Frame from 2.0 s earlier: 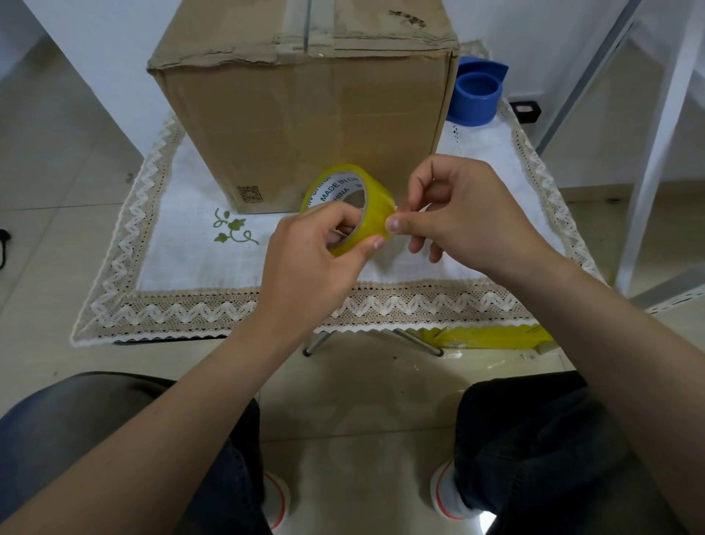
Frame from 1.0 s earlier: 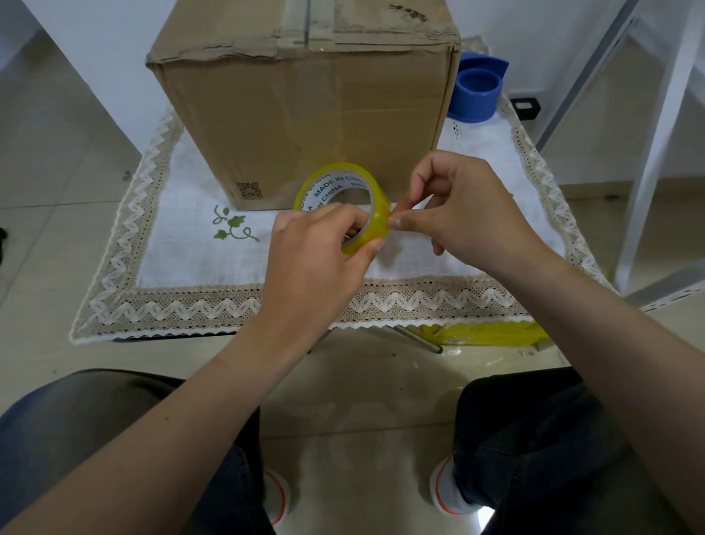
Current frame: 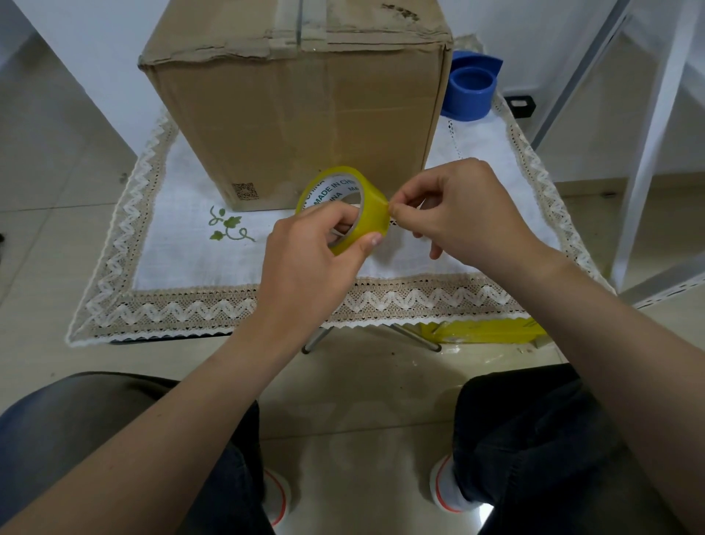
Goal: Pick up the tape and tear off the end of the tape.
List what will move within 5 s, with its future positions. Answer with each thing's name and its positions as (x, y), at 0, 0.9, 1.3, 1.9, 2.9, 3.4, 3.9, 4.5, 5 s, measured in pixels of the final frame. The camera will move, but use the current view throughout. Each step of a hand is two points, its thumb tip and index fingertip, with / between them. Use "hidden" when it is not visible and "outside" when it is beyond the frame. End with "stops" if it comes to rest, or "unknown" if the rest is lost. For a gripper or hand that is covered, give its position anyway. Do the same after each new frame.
yellow packing tape roll: (343, 210) (338, 205) (343, 210) (331, 202) (339, 214) (353, 221) (350, 217) (342, 213) (360, 224)
left hand: (377, 234)/(368, 224) (377, 231)/(364, 225) (384, 241)/(372, 236) (372, 223)/(356, 220) (377, 222)/(361, 225) (377, 226)/(362, 223) (383, 220)/(364, 226) (364, 197)/(341, 221) (382, 206)/(355, 236)
right hand: (394, 205)/(394, 215) (392, 207)/(389, 211) (399, 219)/(399, 229) (385, 200)/(385, 196) (371, 218)/(389, 221) (387, 212)/(393, 196) (388, 197)/(392, 207) (377, 181)/(381, 188) (392, 170)/(399, 177)

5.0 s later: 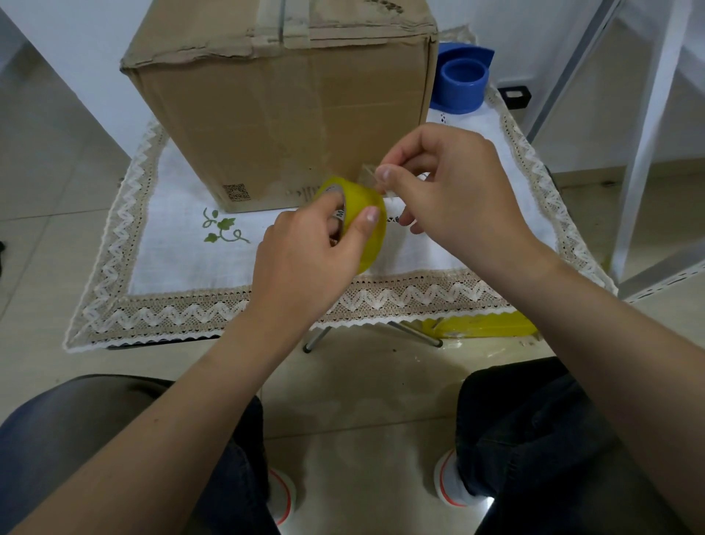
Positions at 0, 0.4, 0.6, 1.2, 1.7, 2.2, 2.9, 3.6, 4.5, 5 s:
yellow packing tape roll: (351, 222) (357, 220) (360, 222) (362, 224) (367, 231) (374, 228) (378, 229) (380, 233) (365, 230) (371, 229)
left hand: (373, 203)/(347, 234) (380, 207)/(361, 230) (381, 205)/(353, 236) (376, 192)/(361, 223) (374, 193)/(381, 211) (385, 202)/(376, 188) (362, 187)/(344, 172) (383, 172)/(376, 155) (362, 166)/(364, 165) (361, 165)/(366, 163)
right hand: (383, 166)/(389, 172) (382, 158)/(384, 165) (379, 157)/(381, 164) (371, 157)/(379, 161) (382, 125)/(389, 130) (383, 130)/(385, 132) (376, 153)/(379, 146) (378, 150)/(396, 58) (382, 139)/(397, 134) (379, 166)/(385, 154)

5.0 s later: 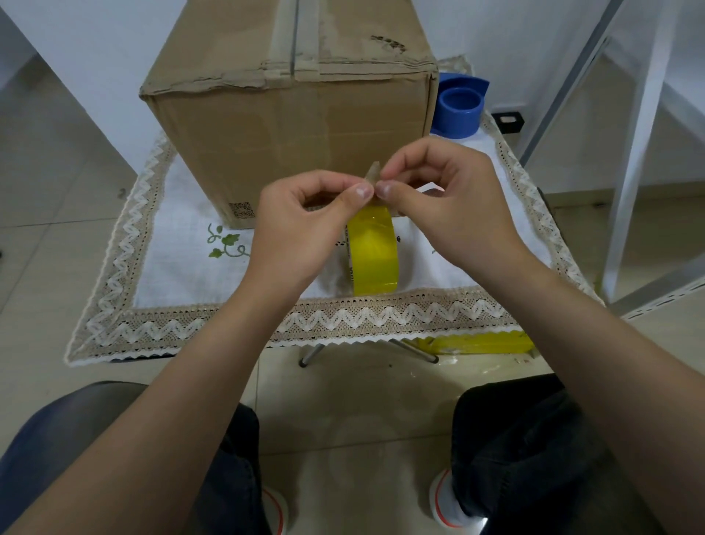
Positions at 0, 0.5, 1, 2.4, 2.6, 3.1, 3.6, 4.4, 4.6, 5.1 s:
yellow packing tape roll: (372, 249) (372, 249) (371, 248) (383, 244) (385, 241) (394, 220) (383, 218) (483, 180) (504, 182) (499, 182)
left hand: (364, 188)/(368, 187) (365, 194)/(365, 189) (365, 189)/(362, 171) (362, 196)/(362, 221) (384, 222)/(390, 233) (388, 233)/(397, 216) (386, 207)/(373, 239) (385, 180)/(409, 212) (379, 180)/(403, 207) (374, 188)/(399, 207)
right hand: (381, 189)/(387, 179) (371, 197)/(366, 183) (370, 197)/(368, 193) (383, 181)/(390, 187) (387, 177)/(394, 183) (392, 176)/(405, 177) (379, 194)/(374, 201) (466, 166)/(508, 187) (477, 186)/(508, 199) (464, 190)/(500, 177)

